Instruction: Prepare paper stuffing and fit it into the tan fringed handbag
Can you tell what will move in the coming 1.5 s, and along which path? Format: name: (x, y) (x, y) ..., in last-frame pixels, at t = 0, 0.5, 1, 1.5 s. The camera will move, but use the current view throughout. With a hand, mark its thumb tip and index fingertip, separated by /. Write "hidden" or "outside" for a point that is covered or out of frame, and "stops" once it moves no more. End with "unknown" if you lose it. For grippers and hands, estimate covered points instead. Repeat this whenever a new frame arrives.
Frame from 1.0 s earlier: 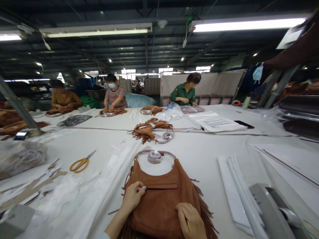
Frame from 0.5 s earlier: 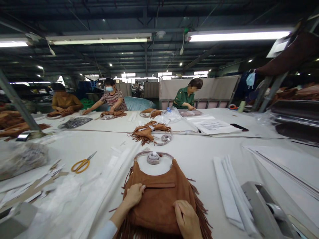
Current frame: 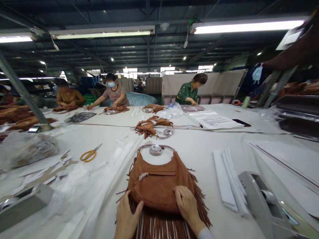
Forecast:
left hand: (139, 200)/(129, 189) (132, 237)/(138, 223) (159, 191)/(160, 187) (153, 184)/(155, 183)
right hand: (177, 186)/(174, 191) (188, 233)/(180, 223) (176, 222)/(167, 209) (175, 219)/(163, 211)

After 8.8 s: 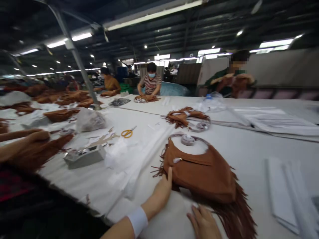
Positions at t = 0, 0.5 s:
left hand: (166, 185)/(171, 169) (171, 180)/(169, 165)

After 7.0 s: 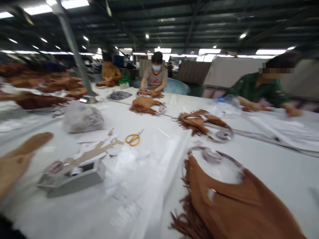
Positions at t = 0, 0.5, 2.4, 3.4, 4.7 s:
tan fringed handbag: (239, 209) (239, 209) (241, 225) (255, 234) (265, 233)

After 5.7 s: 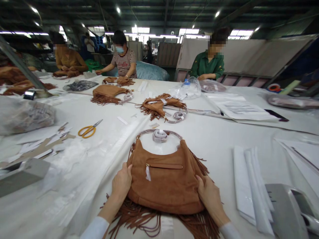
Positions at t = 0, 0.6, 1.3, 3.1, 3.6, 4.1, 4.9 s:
tan fringed handbag: (163, 181) (162, 181) (161, 180) (137, 141) (137, 141) (165, 178) (163, 178)
left hand: (131, 165)/(128, 169) (127, 171)/(123, 181) (127, 184)/(125, 188) unknown
right hand: (198, 176)/(200, 181) (200, 183)/(201, 201) (199, 190)/(202, 200) unknown

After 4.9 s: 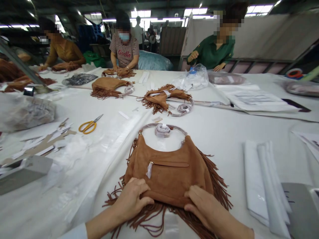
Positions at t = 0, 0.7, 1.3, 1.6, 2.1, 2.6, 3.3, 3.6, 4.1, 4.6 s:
left hand: (153, 199)/(149, 198) (154, 194)/(155, 191) (157, 192)/(157, 184) (162, 199)/(167, 196) (165, 185)/(161, 187) (161, 188)/(153, 184) (161, 211)/(165, 203) (162, 198)/(157, 196) (151, 188)/(144, 189) (150, 186)/(142, 188)
right hand: (186, 203)/(185, 201) (201, 207)/(199, 198) (192, 199)/(185, 191) (194, 203)/(186, 199) (185, 190)/(184, 187) (180, 188)/(186, 186) (193, 206)/(183, 212) (184, 200)/(186, 199) (184, 189)/(191, 192) (181, 183)/(188, 188)

